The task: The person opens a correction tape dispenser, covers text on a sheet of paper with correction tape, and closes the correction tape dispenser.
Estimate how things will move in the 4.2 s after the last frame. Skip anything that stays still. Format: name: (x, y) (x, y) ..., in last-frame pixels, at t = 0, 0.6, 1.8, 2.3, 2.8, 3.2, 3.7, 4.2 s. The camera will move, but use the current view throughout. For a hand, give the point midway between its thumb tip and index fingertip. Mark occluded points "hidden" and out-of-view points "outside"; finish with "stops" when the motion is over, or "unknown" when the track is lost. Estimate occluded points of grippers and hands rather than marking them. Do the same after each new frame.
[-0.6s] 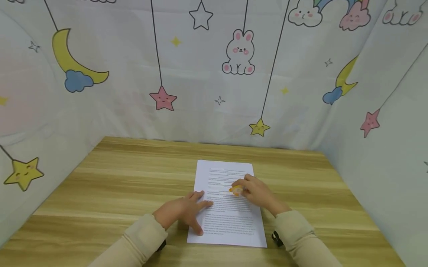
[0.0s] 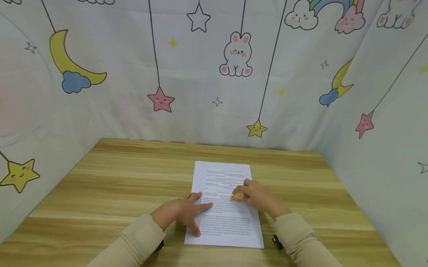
orange correction tape dispenser: (238, 196) (236, 196) (248, 197) (253, 198) (257, 194) (248, 194) (231, 196) (215, 196)
right hand: (235, 194) (232, 194) (244, 195) (248, 196) (252, 192) (243, 191) (227, 193) (212, 192)

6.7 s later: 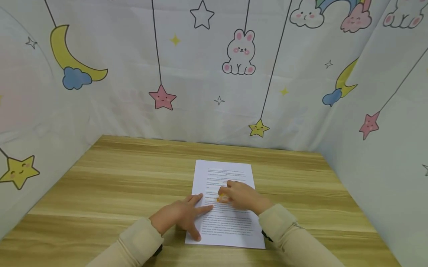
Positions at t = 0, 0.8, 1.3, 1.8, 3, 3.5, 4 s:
orange correction tape dispenser: (223, 199) (238, 189) (238, 198) (237, 200) (256, 202) (260, 196) (242, 199)
right hand: (220, 196) (234, 188) (236, 195) (234, 196) (252, 199) (254, 194) (237, 197)

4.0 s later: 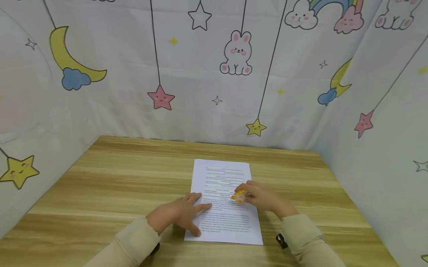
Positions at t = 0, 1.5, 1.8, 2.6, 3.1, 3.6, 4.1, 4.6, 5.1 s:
orange correction tape dispenser: (239, 197) (209, 198) (209, 199) (219, 199) (225, 190) (231, 199) (229, 200) (237, 201) (244, 199)
right hand: (235, 195) (207, 195) (207, 195) (214, 197) (222, 189) (228, 196) (226, 198) (234, 198) (242, 196)

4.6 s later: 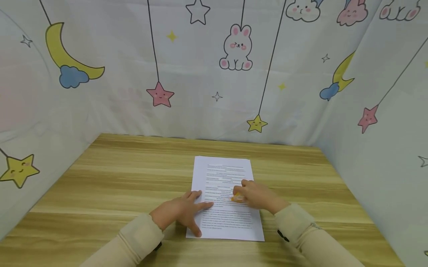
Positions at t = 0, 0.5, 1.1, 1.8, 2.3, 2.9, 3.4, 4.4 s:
orange correction tape dispenser: (238, 198) (245, 196) (252, 197) (240, 199) (238, 200) (246, 200) (254, 200) (236, 198)
right hand: (235, 196) (243, 194) (249, 195) (236, 196) (235, 197) (244, 198) (251, 198) (233, 196)

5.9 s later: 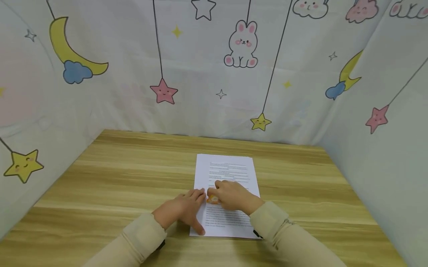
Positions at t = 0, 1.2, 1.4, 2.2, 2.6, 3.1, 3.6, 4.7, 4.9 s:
orange correction tape dispenser: (213, 199) (233, 202) (236, 201) (236, 201) (227, 198) (214, 197) (215, 198) (217, 201) (220, 201)
right hand: (211, 197) (228, 199) (232, 199) (232, 199) (224, 195) (211, 194) (211, 195) (215, 198) (217, 198)

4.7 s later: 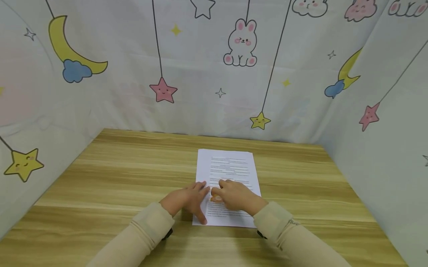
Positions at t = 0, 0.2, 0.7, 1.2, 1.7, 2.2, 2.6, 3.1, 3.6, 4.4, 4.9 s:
orange correction tape dispenser: (217, 199) (219, 199) (233, 199) (242, 199) (252, 200) (259, 200) (254, 193) (224, 197) (216, 198) (214, 201) (219, 200)
right hand: (214, 196) (217, 196) (228, 197) (237, 197) (250, 197) (255, 197) (250, 193) (221, 193) (212, 197) (209, 199) (214, 200)

